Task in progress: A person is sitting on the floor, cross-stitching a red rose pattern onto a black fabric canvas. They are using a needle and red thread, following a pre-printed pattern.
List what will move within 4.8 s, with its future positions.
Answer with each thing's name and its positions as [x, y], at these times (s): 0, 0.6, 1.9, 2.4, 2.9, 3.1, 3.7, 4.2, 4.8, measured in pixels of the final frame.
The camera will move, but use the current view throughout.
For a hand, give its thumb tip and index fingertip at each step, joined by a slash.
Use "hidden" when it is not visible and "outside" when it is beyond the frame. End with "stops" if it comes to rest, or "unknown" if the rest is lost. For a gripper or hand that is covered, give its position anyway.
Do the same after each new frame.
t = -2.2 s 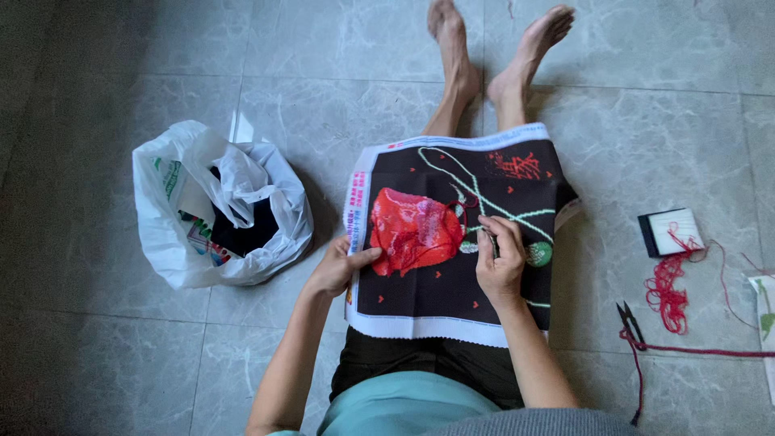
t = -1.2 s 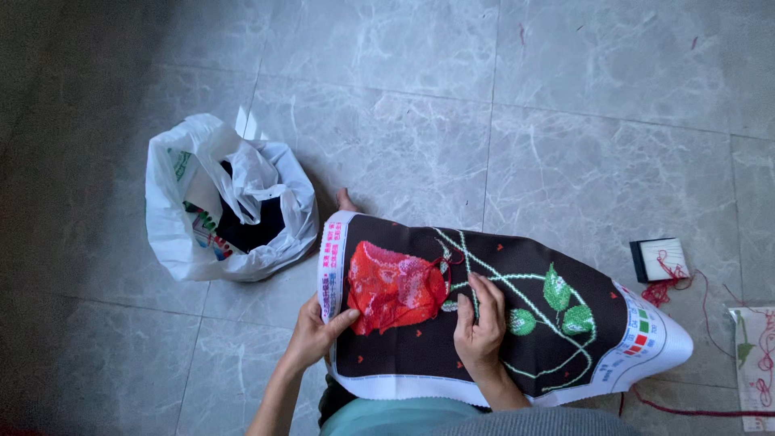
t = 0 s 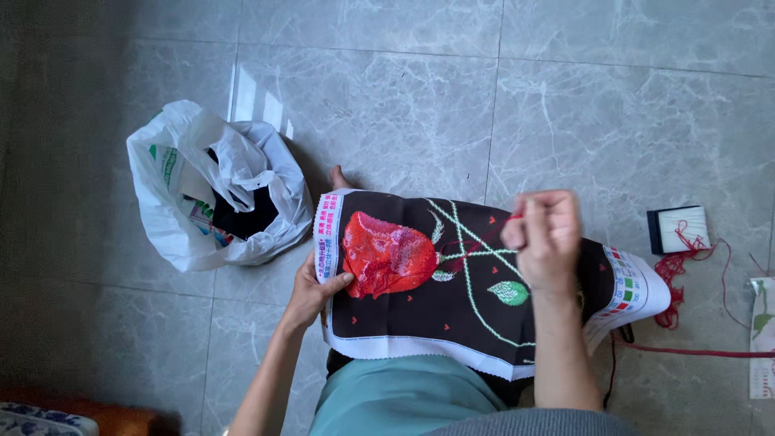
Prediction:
black cross-stitch canvas with red rose pattern: [466, 269] [461, 279] [461, 279] [461, 300] [472, 287] [474, 285] [477, 278] [475, 272] [482, 279]
needle with red thread: [509, 218] [586, 193] [547, 227] [609, 253] [447, 257] [445, 255] [436, 260] [444, 250] [437, 291]
left hand: [361, 273]/[343, 252] [397, 255]/[375, 202] [423, 253]/[428, 213] [354, 273]/[320, 242] [362, 286]/[356, 289] [355, 290]/[358, 294] [355, 277]/[360, 284] [376, 317]/[369, 306] [378, 315]/[380, 299]
right hand: [534, 201]/[534, 196] [638, 170]/[643, 155] [515, 241]/[510, 228] [654, 265]/[657, 260] [421, 280]/[415, 276] [404, 286]/[396, 276] [410, 285]/[410, 282] [449, 264]/[445, 261] [406, 319]/[398, 309]

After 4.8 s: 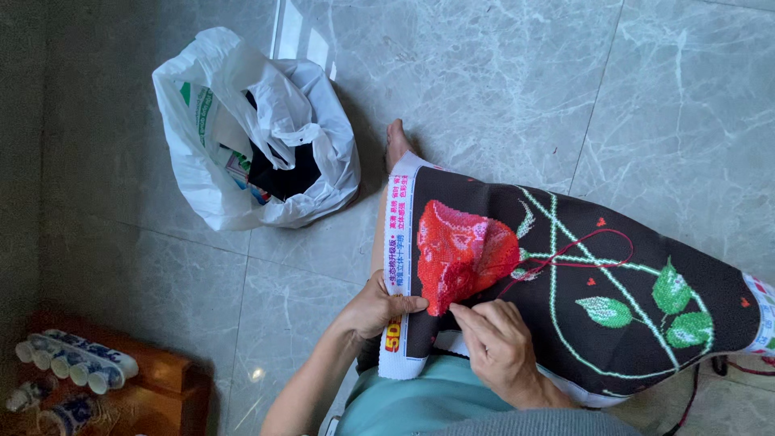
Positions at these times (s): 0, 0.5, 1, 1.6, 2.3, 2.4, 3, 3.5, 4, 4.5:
left hand: [426, 305]/[429, 285] [427, 306]/[430, 286] [427, 305]/[429, 287] [427, 305]/[430, 284] [429, 305]/[432, 284] [429, 304]/[431, 286] [434, 304]/[432, 282] [450, 301]/[447, 284] [463, 305]/[456, 286] [457, 301]/[454, 283]
right hand: [460, 317]/[452, 305] [458, 317]/[445, 304] [458, 319]/[445, 304] [460, 315]/[444, 302] [460, 315]/[445, 302] [458, 318]/[445, 304] [455, 319]/[453, 319] [466, 320]/[462, 322] [482, 320]/[479, 321] [480, 314]/[476, 315]

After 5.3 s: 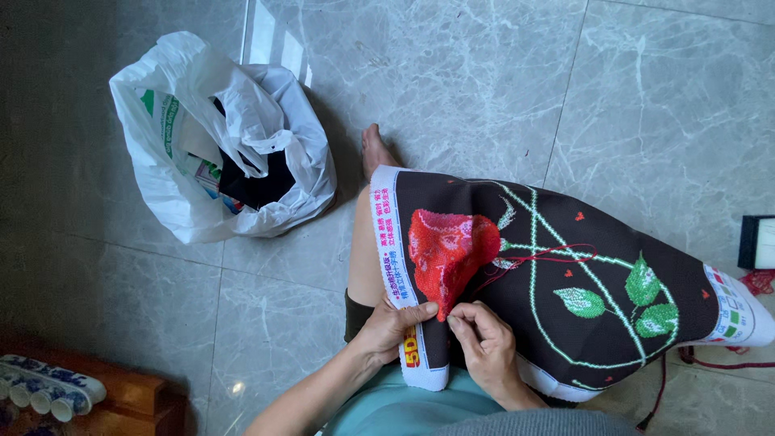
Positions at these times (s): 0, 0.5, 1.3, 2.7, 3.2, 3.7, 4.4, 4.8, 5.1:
black cross-stitch canvas with red rose pattern: [530, 270] [531, 269] [531, 269] [532, 270] [531, 270] [531, 270] [445, 205] [449, 220] [444, 215]
needle with red thread: [481, 288] [481, 286] [481, 288] [484, 288] [483, 287] [483, 293] [555, 278] [511, 270] [500, 256]
left hand: [435, 308]/[432, 288] [436, 304]/[432, 287] [435, 305]/[431, 285] [437, 308]/[435, 286] [436, 308]/[433, 291] [429, 287]/[429, 271] [427, 306]/[427, 293] [418, 308]/[427, 287] [411, 309]/[420, 288]
right hand: [454, 318]/[451, 320] [456, 315]/[451, 315] [452, 318]/[448, 317] [454, 319]/[449, 291] [451, 317]/[448, 307] [470, 321]/[463, 310] [589, 293]/[582, 289] [518, 300]/[519, 310] [503, 273]/[507, 270]

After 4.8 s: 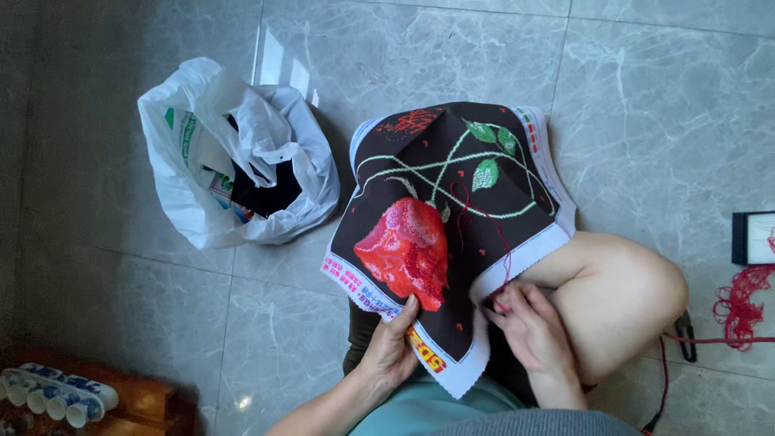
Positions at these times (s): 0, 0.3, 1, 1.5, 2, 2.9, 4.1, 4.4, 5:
black cross-stitch canvas with red rose pattern: [446, 218] [441, 214] [532, 245] [524, 242] [504, 250] [511, 244] [509, 237] stops
needle with red thread: [506, 266] [496, 254] [638, 333] [574, 302] [551, 310] [548, 309] [540, 310] stops
left hand: [417, 301]/[426, 283] [411, 302]/[420, 284] [460, 314]/[457, 294] [443, 300]/[452, 289] [424, 323]/[427, 307] [461, 326]/[459, 299] [469, 330]/[465, 307] [471, 330]/[466, 305] [472, 325]/[467, 301]
right hand: [514, 294]/[515, 304] [499, 270]/[503, 267] [650, 381]/[654, 379] [497, 298]/[489, 293] [483, 331]/[478, 329] [499, 325]/[495, 321] [494, 338]/[490, 328] stops

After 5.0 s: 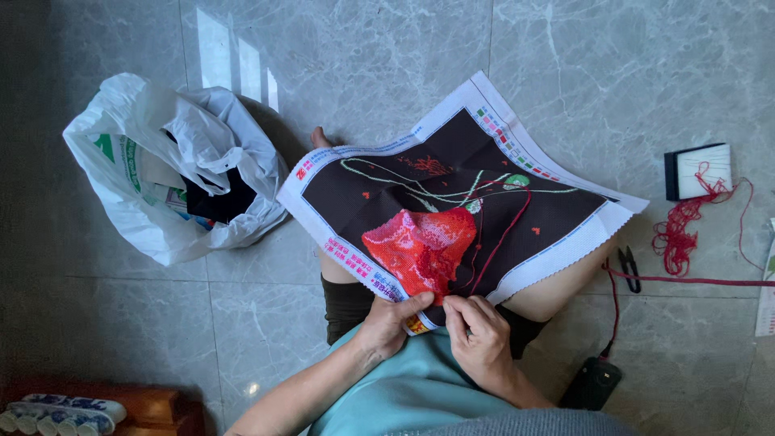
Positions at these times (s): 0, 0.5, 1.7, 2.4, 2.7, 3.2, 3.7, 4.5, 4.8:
needle with red thread: [483, 274] [481, 273] [491, 275] [486, 279] [487, 280] [492, 262] [480, 233] [481, 224] [481, 221]
left hand: [431, 298]/[425, 276] [434, 291]/[433, 277] [442, 293]/[443, 277] [438, 295]/[429, 269] [439, 297]/[431, 272] [435, 292]/[428, 266] [442, 291]/[435, 271] [426, 286]/[417, 264] [429, 286]/[421, 264]
right hand: [450, 304]/[445, 301] [452, 302]/[449, 296] [456, 300]/[456, 296] [448, 304]/[457, 300] [454, 303]/[459, 302] [459, 289]/[454, 276] [450, 257]/[447, 261] unknown

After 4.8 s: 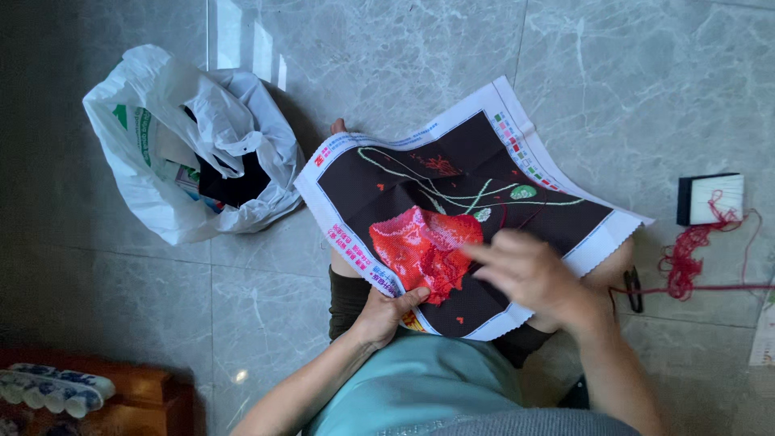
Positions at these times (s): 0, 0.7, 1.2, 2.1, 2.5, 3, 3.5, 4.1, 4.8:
needle with red thread: [499, 230] [487, 234] [503, 192] [517, 241] [493, 269] [487, 256] [489, 266] [486, 278] [487, 277]
right hand: [481, 262]/[480, 258] [473, 255]/[465, 250] [513, 193]/[513, 193] [499, 276]/[496, 260] [463, 302]/[451, 294] [452, 287]/[447, 274] [457, 302]/[450, 291] stops

